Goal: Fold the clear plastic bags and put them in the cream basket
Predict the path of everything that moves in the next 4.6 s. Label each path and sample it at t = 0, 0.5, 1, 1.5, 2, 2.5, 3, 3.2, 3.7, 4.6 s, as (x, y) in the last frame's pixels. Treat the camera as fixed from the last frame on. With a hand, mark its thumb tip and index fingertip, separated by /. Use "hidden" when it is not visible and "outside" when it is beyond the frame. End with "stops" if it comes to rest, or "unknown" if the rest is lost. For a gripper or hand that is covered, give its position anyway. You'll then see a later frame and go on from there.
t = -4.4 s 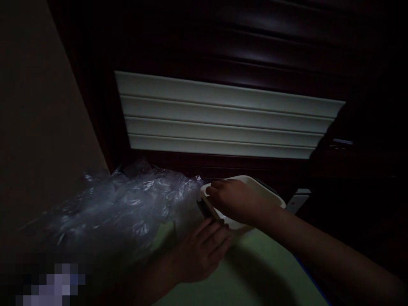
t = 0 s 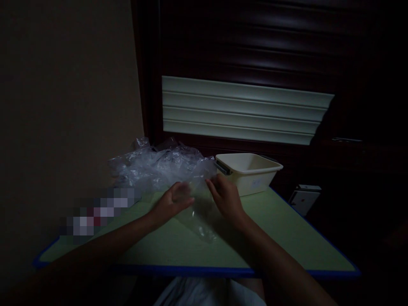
clear plastic bag: (199, 212) (200, 218) (198, 222) (199, 228) (204, 226) (204, 225) (203, 227) (203, 228) (202, 226) (200, 225)
right hand: (207, 181)/(209, 188) (209, 185)/(208, 185) (212, 193)/(211, 190) (201, 210)/(200, 206) (214, 196)/(217, 201) (212, 200)/(215, 201) (205, 216)/(210, 218) (205, 214)/(209, 216) (204, 221)/(202, 218) (202, 209)/(203, 213)

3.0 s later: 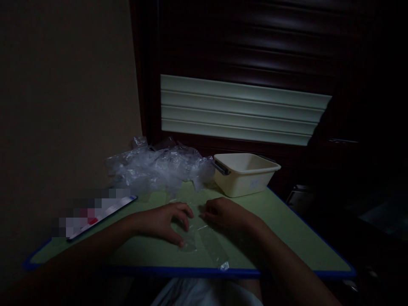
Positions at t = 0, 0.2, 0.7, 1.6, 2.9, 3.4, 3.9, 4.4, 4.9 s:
left hand: (185, 247)/(187, 236) (190, 233)/(187, 236) (194, 219)/(191, 225) (183, 212)/(183, 206) (186, 230)/(189, 213) (186, 228)/(188, 214) (190, 225)/(190, 212) (188, 221)/(189, 212) (182, 209)/(180, 208)
right hand: (203, 216)/(208, 218) (203, 214)/(207, 216) (202, 222)/(199, 218) (200, 209)/(201, 214) (198, 237)/(192, 234) (193, 235)/(191, 231) (197, 259)/(197, 259) (201, 215)/(199, 218) (212, 205)/(212, 199)

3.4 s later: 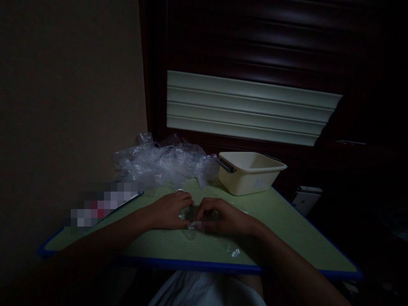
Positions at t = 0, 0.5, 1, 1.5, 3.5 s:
clear plastic bag: (205, 225) (206, 223) (205, 224) (204, 221) (209, 201)
left hand: (190, 224)/(193, 209) (195, 221)/(194, 208) (192, 217)/(193, 208) (187, 205)/(185, 204) (186, 213)/(186, 218)
right hand: (199, 230)/(196, 226) (203, 253)/(202, 253) (206, 212)/(203, 214) (215, 202)/(216, 196) (208, 214)/(203, 210)

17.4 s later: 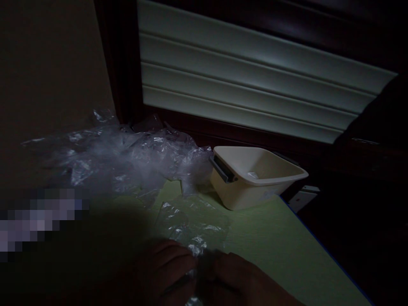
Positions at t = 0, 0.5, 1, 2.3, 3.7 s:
clear plastic bag: (193, 240) (190, 252) (192, 254) (196, 258) (197, 259)
left hand: (194, 278)/(195, 286) (170, 249)/(165, 252) (173, 262)/(172, 258) (169, 241)/(163, 254) (167, 225)/(173, 221)
right hand: (203, 295)/(200, 292) (215, 271)/(214, 279) (221, 272)/(215, 273) (226, 252)/(205, 247) (224, 217)/(218, 213)

